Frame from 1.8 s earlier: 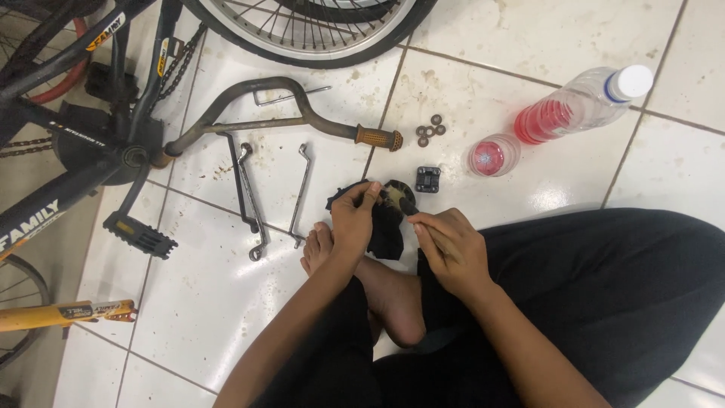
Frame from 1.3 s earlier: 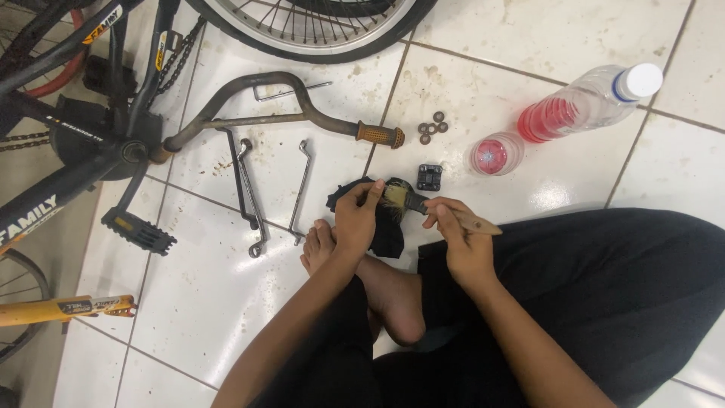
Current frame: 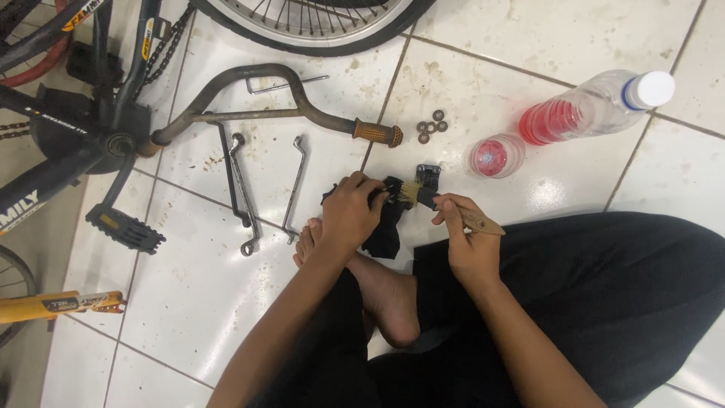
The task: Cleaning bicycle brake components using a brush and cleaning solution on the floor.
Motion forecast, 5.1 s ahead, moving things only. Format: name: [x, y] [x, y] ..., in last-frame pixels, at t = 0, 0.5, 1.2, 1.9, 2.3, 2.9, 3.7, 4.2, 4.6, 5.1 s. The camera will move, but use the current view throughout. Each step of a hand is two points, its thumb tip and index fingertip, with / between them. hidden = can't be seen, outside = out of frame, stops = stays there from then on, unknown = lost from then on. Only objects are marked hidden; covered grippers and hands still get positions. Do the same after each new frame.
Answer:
wooden-handled paintbrush: [449, 209] [443, 209] [423, 219] [419, 228] [422, 215] [429, 210] [427, 208] [422, 218] stops
left hand: [383, 193]/[381, 187] [377, 191]/[378, 186] [377, 186]/[377, 185] [370, 179]/[372, 179] [377, 181]/[376, 182] [376, 190]/[379, 185] [379, 183]/[375, 186] [371, 177]/[372, 181] stops
right hand: [448, 200]/[433, 202] [438, 200]/[426, 203] [414, 213]/[407, 209] [406, 218]/[402, 218] [413, 210]/[407, 205] [419, 204]/[412, 200] [427, 202]/[415, 201] [419, 212]/[409, 211] stops

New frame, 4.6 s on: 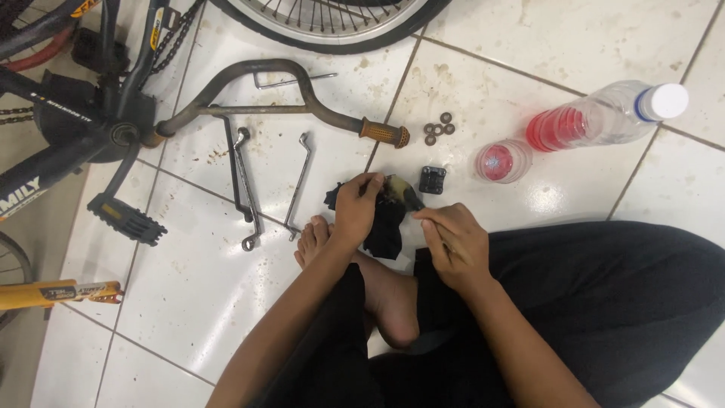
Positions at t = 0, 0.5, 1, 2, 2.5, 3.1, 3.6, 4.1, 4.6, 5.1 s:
wooden-handled paintbrush: [428, 219] [428, 218] [435, 225] [569, 173] [558, 164] [549, 154] [542, 146] [537, 148] [544, 149] [548, 151]
small metal brake part: [383, 181] [383, 183] [382, 185] [400, 192] [406, 184] [414, 184] stops
left hand: [376, 175]/[379, 178] [378, 176]/[379, 177] [377, 175]/[378, 177] [403, 193]/[397, 195] [408, 187]/[404, 188] stops
right hand: [423, 213]/[413, 212] [423, 212]/[413, 210] [434, 216]/[422, 216] [537, 164]/[559, 165] [531, 146]/[542, 155] [537, 144]/[539, 151] [536, 146]/[537, 153] [530, 151]/[537, 148] [541, 153]/[544, 157] [541, 154]/[549, 158]

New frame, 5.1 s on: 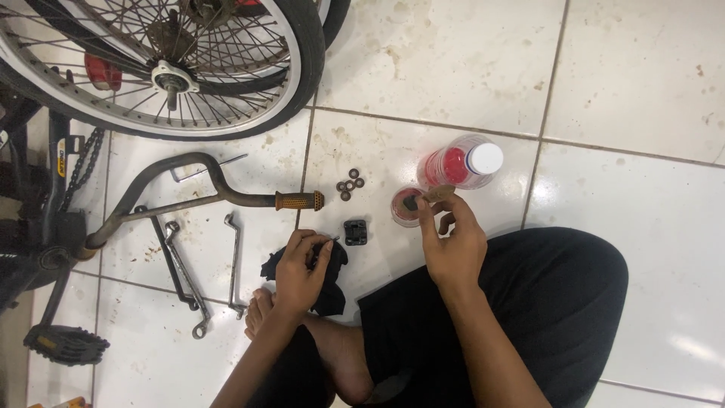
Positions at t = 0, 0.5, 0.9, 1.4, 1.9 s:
small metal brake part: [332, 239] [330, 243] [308, 256] [315, 254] [321, 258]
left hand: [330, 243]/[328, 243] [329, 245]/[327, 242] [303, 262]/[302, 258] [308, 261]/[309, 258] [317, 270]/[315, 259]
right hand: [422, 200]/[434, 199] [403, 248]/[415, 246] [345, 263]/[346, 243] [331, 261]/[331, 243] [329, 261]/[328, 249]

